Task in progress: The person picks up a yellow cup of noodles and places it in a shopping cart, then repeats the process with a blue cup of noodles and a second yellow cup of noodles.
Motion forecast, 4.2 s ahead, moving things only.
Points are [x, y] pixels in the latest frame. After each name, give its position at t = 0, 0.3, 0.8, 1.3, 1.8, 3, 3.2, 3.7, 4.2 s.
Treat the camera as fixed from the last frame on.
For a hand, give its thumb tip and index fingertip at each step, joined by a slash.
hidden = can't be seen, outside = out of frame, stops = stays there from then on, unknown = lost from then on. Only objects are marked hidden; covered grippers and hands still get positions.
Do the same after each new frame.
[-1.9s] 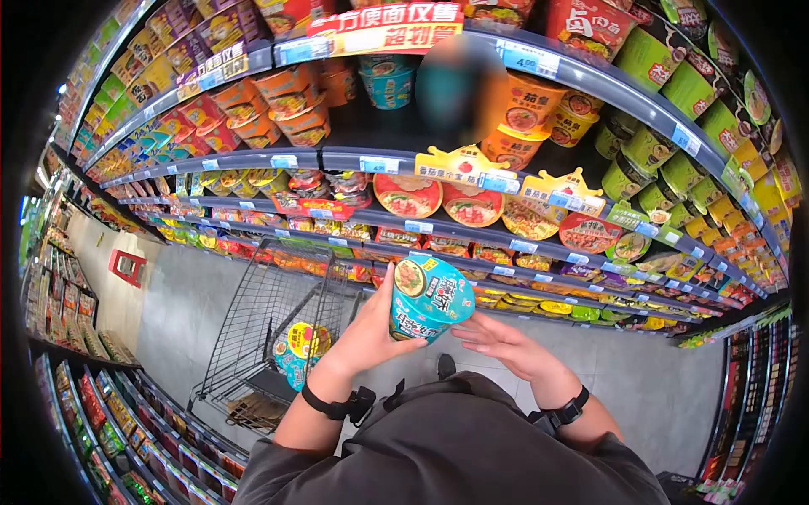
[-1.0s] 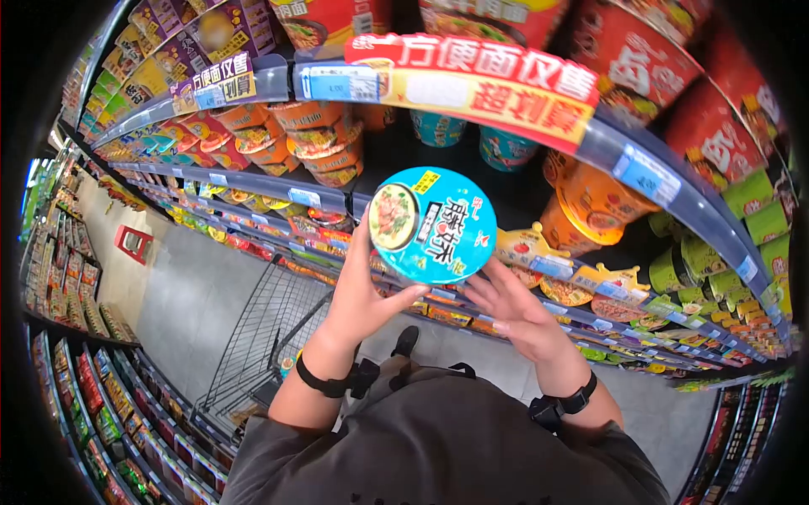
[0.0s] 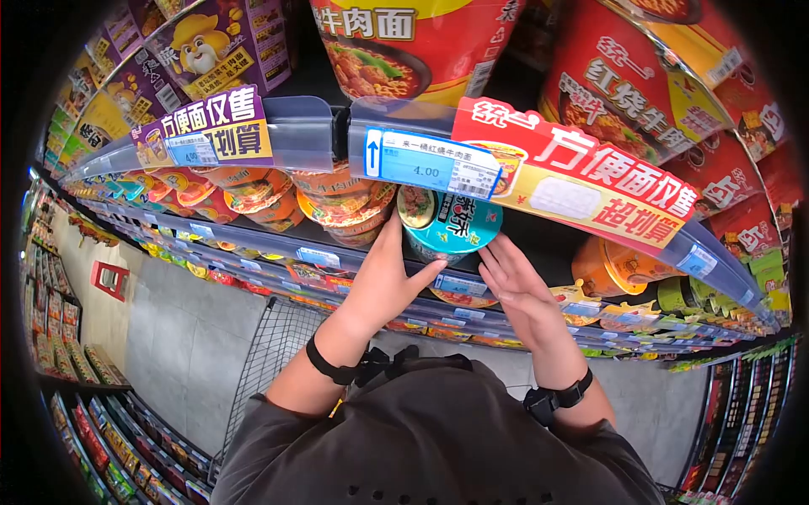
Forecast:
left hand: [440, 262]/[409, 201] [439, 280]/[404, 224] [461, 374]/[448, 346] [424, 477]/[404, 466] outside outside outside [316, 452]/[311, 447] [317, 443]/[317, 443]
right hand: [504, 298]/[494, 232] [543, 352]/[518, 285] [608, 423]/[589, 393] [580, 451]/[553, 437] [509, 495]/[480, 482] outside [321, 483]/[314, 477] [318, 440]/[318, 441] [327, 442]/[331, 439]

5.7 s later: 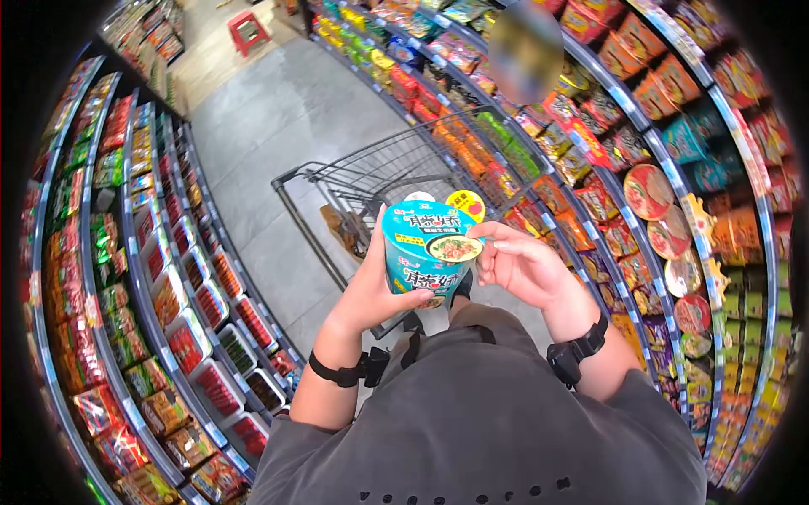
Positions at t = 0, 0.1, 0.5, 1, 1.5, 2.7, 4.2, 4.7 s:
teal noodle cup: [430, 250] [441, 254] [531, 257] [635, 298] [668, 307] [718, 193] [708, 188] [708, 188]
left hand: [433, 297]/[385, 206] [443, 299]/[400, 205] [527, 305]/[509, 197] [639, 333]/[646, 254] [665, 331]/[680, 288] [717, 207]/[719, 168] [700, 194]/[707, 170] [675, 250]/[684, 227]
right hand: [500, 242]/[471, 233] [514, 249]/[484, 238] [606, 308]/[586, 257] [657, 350]/[654, 311] [680, 356]/[680, 324] [729, 250]/[731, 220] [729, 276]/[728, 248] [702, 350]/[699, 331]

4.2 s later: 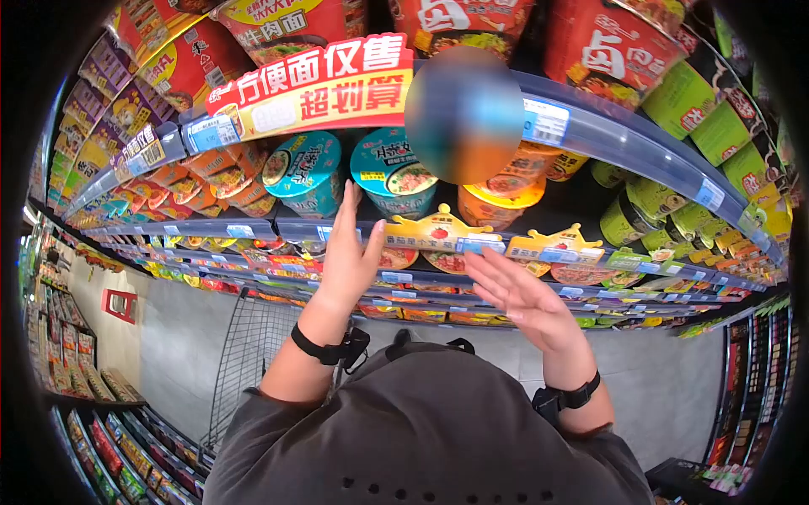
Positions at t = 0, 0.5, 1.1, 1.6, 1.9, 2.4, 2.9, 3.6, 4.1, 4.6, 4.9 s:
yellow noodle cup: [298, 384] [298, 384] [298, 384] [298, 384] [298, 384] [298, 384] [298, 384] [298, 385] [297, 385] [290, 393] [261, 428]
left hand: [376, 222]/[350, 181] [398, 350]/[376, 319] [326, 449]/[300, 434] [264, 498]/[239, 488] outside outside/[212, 500] [237, 458]/[227, 449] [292, 399]/[295, 398] [288, 402]/[286, 398] [283, 408]/[283, 404] [244, 451]/[235, 437]
right hand: [510, 317]/[486, 249] [578, 395]/[559, 367] [537, 422]/[515, 406] [414, 456]/[393, 442] [322, 487]/[311, 474] [264, 483]/[260, 475] [252, 404]/[252, 403] [286, 385]/[295, 384] [289, 384]/[298, 383] [284, 391]/[288, 390] [262, 416]/[264, 418]

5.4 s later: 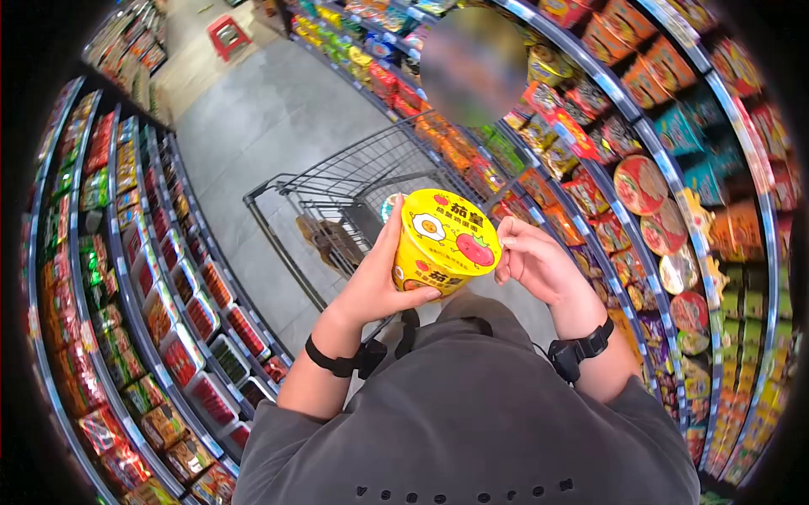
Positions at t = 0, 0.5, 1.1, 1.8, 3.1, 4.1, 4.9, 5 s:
yellow noodle cup: [445, 244] [537, 258] [669, 326] [726, 310] [727, 269] stops
left hand: [438, 294]/[394, 195] [538, 304]/[515, 197] [666, 351]/[686, 293] [715, 331]/[731, 296] [726, 280]/[733, 255] [712, 303]/[723, 281] [664, 294]/[678, 270] [645, 286]/[658, 261]
right hand: [509, 237]/[503, 242] [603, 298]/[592, 255] [677, 371]/[676, 344] [723, 368]/[735, 341] [731, 312]/[739, 291] [708, 382]/[707, 362] [679, 370]/[675, 352] [676, 360]/[672, 342]

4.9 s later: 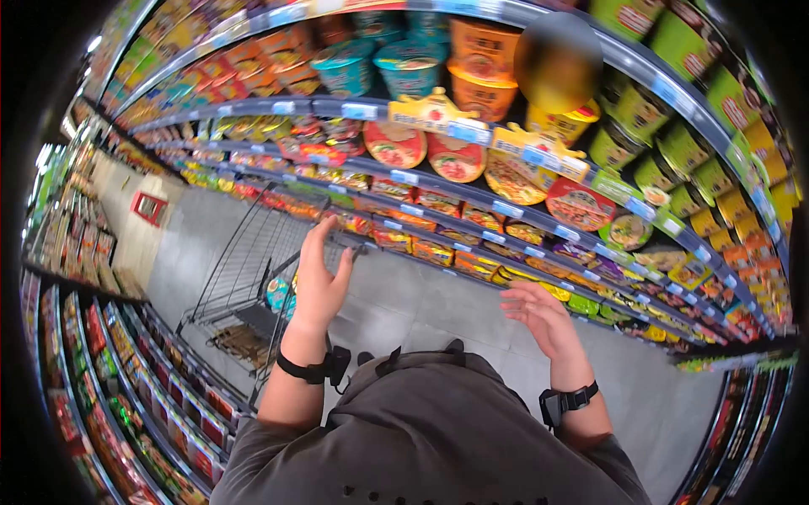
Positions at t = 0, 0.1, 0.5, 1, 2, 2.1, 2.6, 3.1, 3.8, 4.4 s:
teal noodle cup: [278, 293] [278, 293] [278, 293] [278, 293] [278, 293] [278, 293] [277, 293] [265, 286] [188, 315] [195, 342]
left hand: [345, 252]/[335, 219] [301, 268]/[288, 238] [200, 338]/[185, 323] [179, 374]/[168, 363] [223, 311]/[216, 306] [240, 306]/[236, 305] [277, 301]/[277, 303] [256, 291]/[256, 291] [178, 330]/[170, 314] [205, 368]/[184, 326]
right hand: [530, 306]/[514, 284] [495, 300]/[478, 279] [316, 318]/[310, 305] [227, 333]/[227, 327] [243, 260]/[244, 265] [253, 263]/[254, 268] [272, 280]/[277, 283] [267, 276]/[271, 279] [196, 288]/[197, 293] [202, 336]/[204, 338]

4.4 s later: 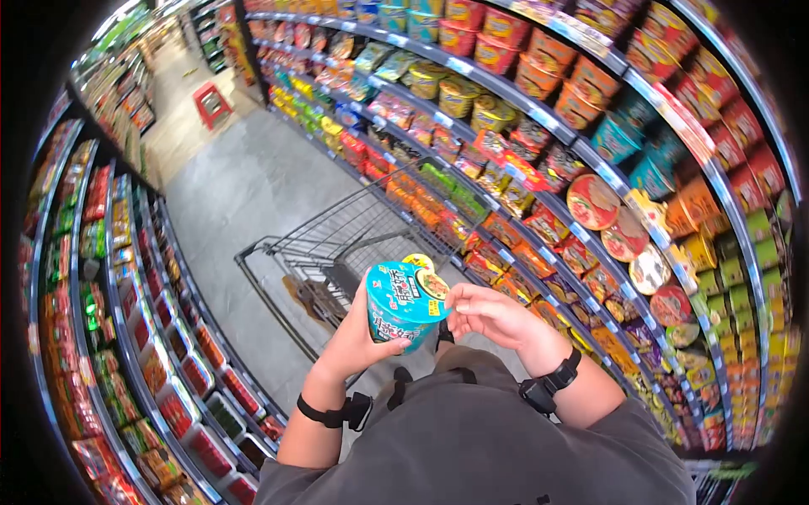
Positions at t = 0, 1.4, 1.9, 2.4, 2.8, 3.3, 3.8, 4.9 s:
teal noodle cup: [406, 304] [654, 238] [660, 170] [642, 125] [633, 124] stops
left hand: [409, 346]/[373, 270] [641, 272]/[641, 204] [654, 199]/[635, 150] [633, 144]/[627, 106] [626, 137]/[619, 99] [625, 136]/[622, 101] [605, 159]/[612, 137] [382, 282]/[370, 249]
right hand: [461, 304]/[448, 306] [668, 296]/[661, 259] [679, 236]/[669, 200] [666, 169]/[660, 146] [656, 161]/[655, 140] [665, 175]/[653, 155] [679, 242]/[664, 222] [577, 277]/[556, 268]

